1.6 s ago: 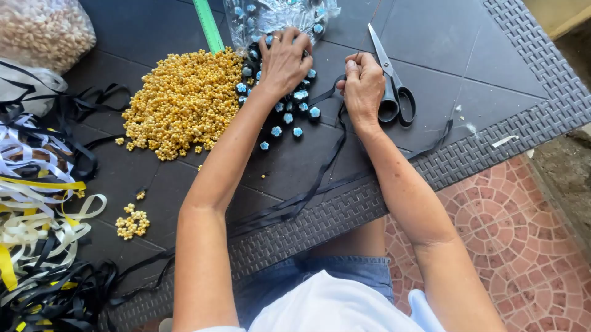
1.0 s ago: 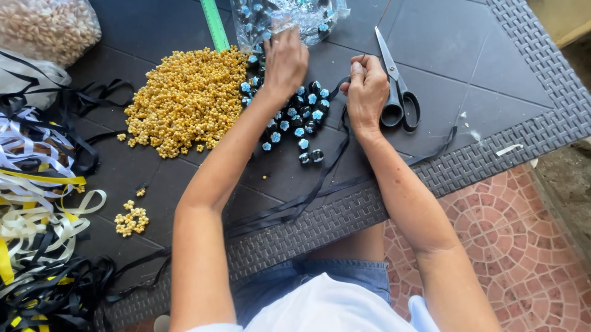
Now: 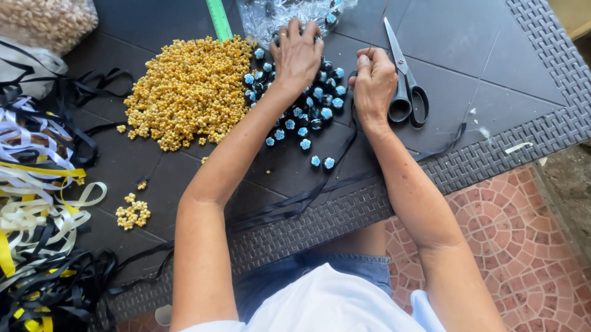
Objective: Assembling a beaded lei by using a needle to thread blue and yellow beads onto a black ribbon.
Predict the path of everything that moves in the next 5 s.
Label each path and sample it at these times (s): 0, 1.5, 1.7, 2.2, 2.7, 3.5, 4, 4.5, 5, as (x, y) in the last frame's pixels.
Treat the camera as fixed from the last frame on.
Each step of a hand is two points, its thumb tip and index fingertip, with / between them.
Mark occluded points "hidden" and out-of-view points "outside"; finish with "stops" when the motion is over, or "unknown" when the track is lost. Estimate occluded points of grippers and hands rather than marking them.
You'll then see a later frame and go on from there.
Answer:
long thin needle: (379, 32) hidden (431, 107) (337, 130) (263, 148) (236, 182) (236, 182) (247, 184) (246, 182)
black ribbon: (328, 177) (329, 142) (294, 186) (243, 201) (198, 216) (207, 213) (211, 211) (217, 209) (218, 207)
pile of black beads with blue flowers: (297, 97) (288, 106) stops
black bead with blue flower: hidden hidden hidden hidden hidden (168, 149) (178, 154) (188, 153) (181, 153)
left hand: (318, 41)/(315, 37) (316, 185)/(329, 157) (215, 217)/(233, 202) (234, 140)/(234, 133) (294, 148)/(291, 144) (154, 147)/(168, 139) (166, 149)/(182, 142) (178, 154)/(170, 137) (169, 159)/(156, 124)
right hand: (365, 57)/(356, 58) (381, 76)/(373, 84) (421, 114)/(413, 120) (273, 149)/(274, 154) (252, 134)/(257, 140) (231, 181)/(223, 181) (229, 179)/(223, 180) (239, 182)/(236, 179) (243, 183)/(240, 180)

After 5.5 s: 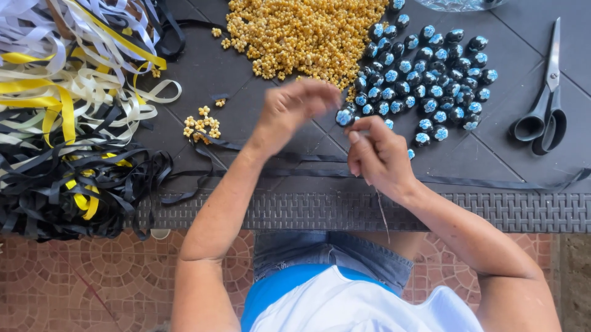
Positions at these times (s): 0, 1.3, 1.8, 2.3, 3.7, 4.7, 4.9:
long thin needle: (364, 157) (360, 159) (356, 163) (362, 165) (377, 151) (366, 154) (369, 150)
black ribbon: (314, 158) (312, 154) (312, 154) (314, 155) (329, 154) (318, 156) (321, 156)
black bead with blue flower: (344, 117) (336, 128) (338, 124) (334, 129) (352, 116) (342, 123) (348, 118)
black bead with blue flower: hidden hidden hidden hidden (309, 80) (328, 104) (332, 95)
yellow flower-shaped bead: hidden (305, 91) hidden hidden (345, 105) (336, 113) (341, 107)
left hand: (334, 107)/(341, 89) (303, 90)/(302, 87) (304, 91)/(298, 83) (306, 85)/(305, 87) (303, 79)/(310, 67) (326, 99)/(312, 55) (298, 78)/(302, 68)
right hand: (357, 135)/(346, 134) (346, 141)/(344, 149) (346, 139)/(346, 145) (344, 141)/(344, 148) (360, 130)/(360, 136) (352, 135)/(353, 143) (357, 132)/(357, 140)

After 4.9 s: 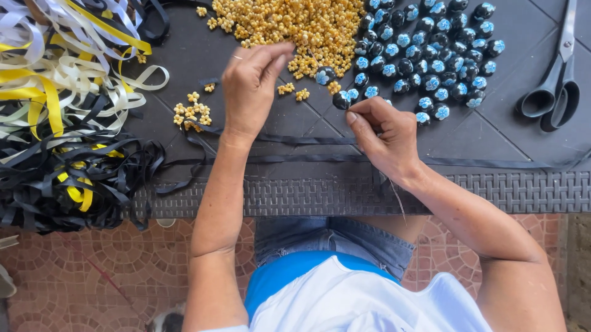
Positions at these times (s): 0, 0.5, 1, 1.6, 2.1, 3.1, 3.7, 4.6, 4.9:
long thin needle: (365, 134) (361, 139) (363, 147) (365, 139) (361, 143) (346, 151) (349, 146) (358, 135) (355, 137)
black ribbon: (314, 141) (311, 141) (310, 141) (312, 142) (312, 141) (309, 143) (264, 133) (311, 141) (308, 141)
black bead with blue flower: (342, 100) (336, 106) (331, 111) (340, 101) (334, 109) hidden hidden hidden hidden
black bead with blue flower: (324, 76) (319, 86) (313, 90) (324, 78) (316, 88) (344, 149) (352, 146) (346, 120) (344, 121)
yellow flower-shaped bead: (334, 89) (328, 96) (323, 101) (333, 91) (325, 100) hidden hidden hidden hidden
yellow flower-shaped bead: hidden hidden (295, 68) hidden hidden (331, 147) (339, 144) (335, 112) (333, 113)
left hand: (288, 58)/(291, 47) (289, 76)/(282, 78) (292, 63)/(294, 66) (284, 66)/(288, 53) (294, 63)/(294, 65) (339, 72)/(355, 63) (363, 63)/(383, 65) (283, 63)/(293, 51) (282, 64)/(289, 50)
right hand: (351, 114)/(352, 123) (346, 118)/(346, 127) (343, 123)/(343, 132) (349, 115)/(351, 124) (345, 121)/(344, 129) (331, 154)/(319, 130) (341, 153)/(333, 131) (335, 119)/(328, 104) (334, 120)/(327, 105)

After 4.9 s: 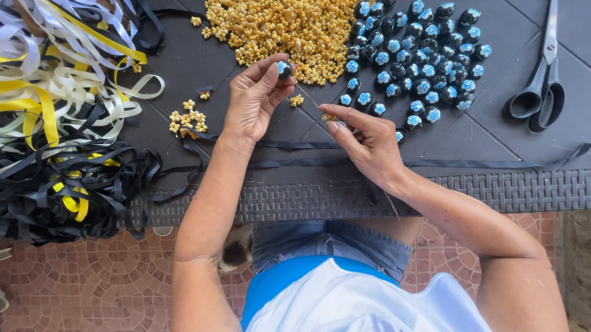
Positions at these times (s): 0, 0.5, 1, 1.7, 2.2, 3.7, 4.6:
black ribbon: (305, 146) (307, 146) (308, 145) (307, 147) (308, 147) (310, 146) (318, 148)
black bead with blue flower: (340, 124) hidden hidden hidden hidden hidden (347, 139)
black bead with blue flower: (284, 69) (311, 98) (324, 100) (322, 103) (320, 106) (318, 109) (323, 122)
yellow flower-shaped bead: (329, 117) (330, 117) (335, 111) (333, 113) (331, 116) (329, 118) (334, 134)
yellow flower-shaped bead: hidden hidden hidden hidden (295, 74) (310, 100) (312, 111)
left hand: (277, 70)/(284, 57) (307, 91)/(312, 77) (293, 80)/(289, 80) (295, 71)/(286, 72) (293, 65)/(295, 68) (289, 76)/(288, 85) (364, 61)/(380, 56)
right hand: (330, 124)/(322, 109) (333, 124)/(324, 108) (336, 120)/(335, 107) (335, 120)/(332, 110) (332, 122)/(328, 114) (329, 125)/(325, 118) (334, 143)/(333, 116)

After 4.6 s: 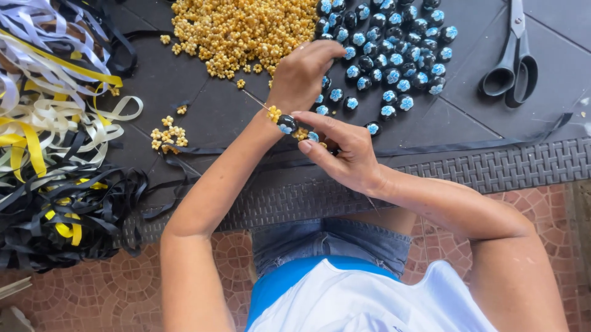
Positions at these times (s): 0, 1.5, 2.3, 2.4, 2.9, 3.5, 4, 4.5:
long thin needle: (319, 144) (322, 142) (326, 143) (323, 143) (297, 150) (307, 131) (296, 117) (300, 124)
black ribbon: (286, 149) (278, 148) (277, 149) (277, 149) (267, 151) (277, 148) stops
black bead with blue flower: hidden hidden hidden hidden (321, 203) (345, 213) (360, 214) (358, 212)
black bead with blue flower: (313, 137) hidden hidden hidden (315, 184) (340, 194) (352, 193) (349, 193)
black bead with blue flower: (287, 124) (286, 110) (289, 107) (286, 108) (303, 162) (333, 176) (341, 175) (338, 175)
black bead with blue flower: hidden (253, 74) (265, 87) (265, 87) (289, 135) (318, 153) stops
yellow flower-shaped bead: hidden hidden hidden hidden (318, 194) (344, 205) (357, 204) (354, 203)
yellow flower-shaped bead: (300, 134) (298, 118) (301, 115) (298, 117) (308, 173) (337, 185) (347, 184) (343, 184)
yellow flower-shaped bead: (275, 114) (276, 100) (278, 97) (275, 98) (297, 151) (326, 166) hidden hidden
left hand: (328, 58)/(343, 51) (244, 76)/(254, 64) (263, 91)/(260, 76) (260, 89)/(254, 64) (271, 93)/(273, 99) (254, 76)/(251, 63) (253, 64)/(245, 66) (255, 74)/(251, 68)
right hand: (301, 143)/(297, 116) (298, 124)/(291, 101) (300, 121)/(296, 100) (296, 125)/(294, 101) (286, 135)/(276, 139) (302, 123)/(289, 117) (305, 125)/(291, 122) (299, 126)/(290, 123)

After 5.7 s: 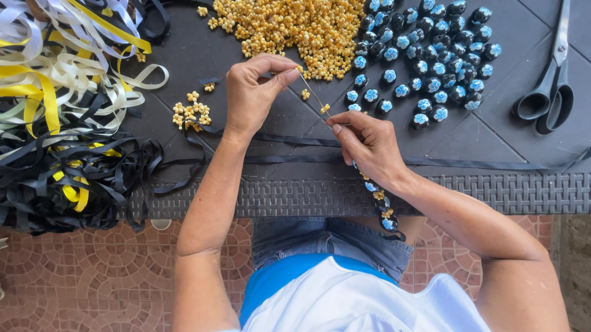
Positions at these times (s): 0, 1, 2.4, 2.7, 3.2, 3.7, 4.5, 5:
long thin needle: (334, 124) (349, 125) (336, 125) (337, 123) (339, 118) (342, 117) (340, 118) (336, 121)
black ribbon: (309, 142) (325, 140) (308, 141) stops
black bead with blue flower: (389, 223) (389, 222) (386, 223) (383, 223) (377, 223) (375, 223) (387, 226) (389, 227)
black bead with blue flower: hidden hidden (297, 65) (303, 70) (327, 95) (332, 93) (330, 98) (326, 101)
yellow flower-shaped bead: (388, 214) (386, 216) (384, 214) (381, 214) (376, 212) (374, 213) (384, 217) (386, 218)
yellow flower-shaped bead: (325, 109) (345, 116) (328, 114) (330, 112) (334, 108) (338, 105) (336, 109) (333, 113)
yellow flower-shaped bead: (299, 69) (345, 111) (326, 111) (329, 109) (334, 105) (337, 102) (335, 107) (332, 111)
left hand: (300, 71)/(297, 70) (383, 76)/(396, 80) (293, 61)/(303, 56) (298, 70)/(305, 57) (314, 78)/(321, 62) (301, 69)/(296, 71) (302, 68)/(297, 65) (306, 66)/(305, 63)
right hand: (337, 125)/(326, 126) (349, 133)/(346, 129) (336, 124)/(327, 127) (337, 123)/(328, 125) (340, 120)/(333, 121) (342, 115)/(336, 121) (342, 119)/(336, 127) (338, 122)/(332, 130)

